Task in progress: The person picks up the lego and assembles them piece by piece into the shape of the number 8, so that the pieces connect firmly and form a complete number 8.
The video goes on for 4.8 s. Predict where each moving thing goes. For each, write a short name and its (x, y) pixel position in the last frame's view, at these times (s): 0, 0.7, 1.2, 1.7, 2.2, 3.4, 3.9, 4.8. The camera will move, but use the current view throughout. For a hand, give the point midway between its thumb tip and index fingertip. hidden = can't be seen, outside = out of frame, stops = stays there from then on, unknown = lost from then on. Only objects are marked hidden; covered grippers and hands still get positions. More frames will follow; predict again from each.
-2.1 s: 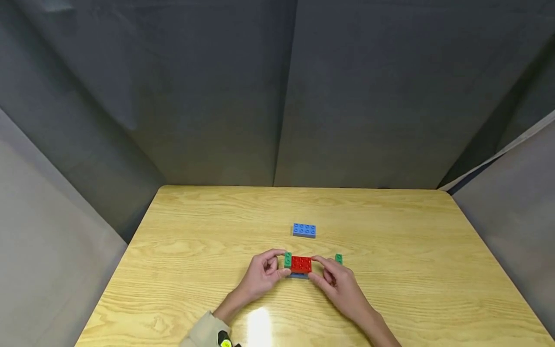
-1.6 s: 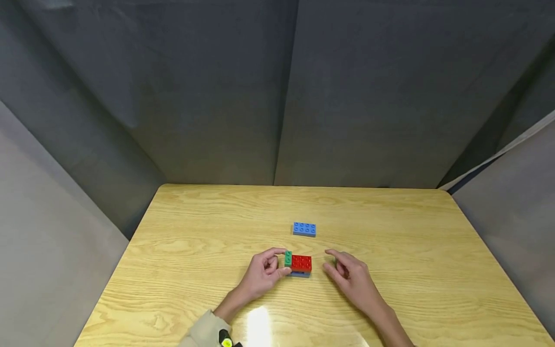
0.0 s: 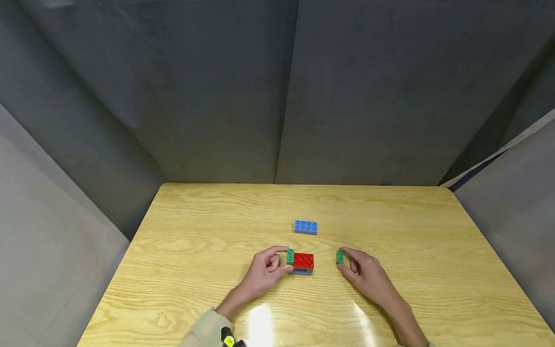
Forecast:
small green lego brick: (340, 256) (340, 256) (334, 257) (329, 257) (323, 256) (316, 257) stops
right hand: (345, 254) (344, 253) (340, 254) (334, 255) (328, 253) (321, 255) stops

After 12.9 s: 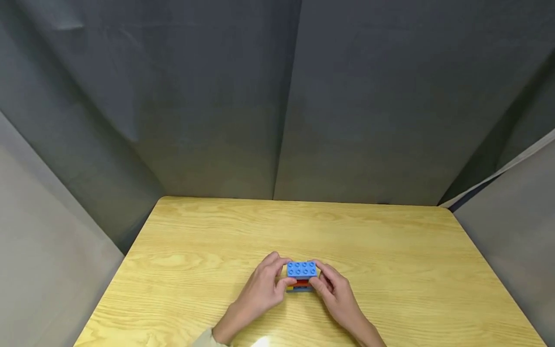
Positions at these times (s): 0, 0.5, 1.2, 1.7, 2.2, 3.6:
small green lego brick: hidden hidden hidden hidden (309, 280) (309, 268)
blue 2x4 lego brick: (302, 270) (302, 270) (302, 270) (301, 269) (299, 269) (299, 256)

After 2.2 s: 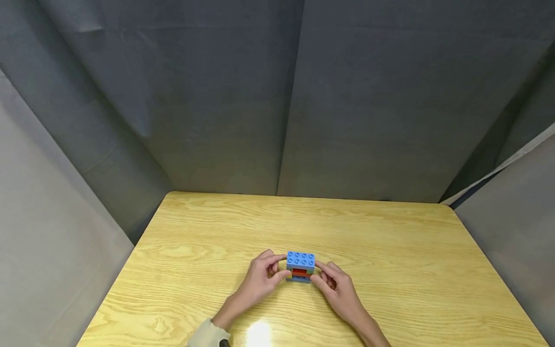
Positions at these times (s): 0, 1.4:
blue 2x4 lego brick: (301, 260) (301, 249)

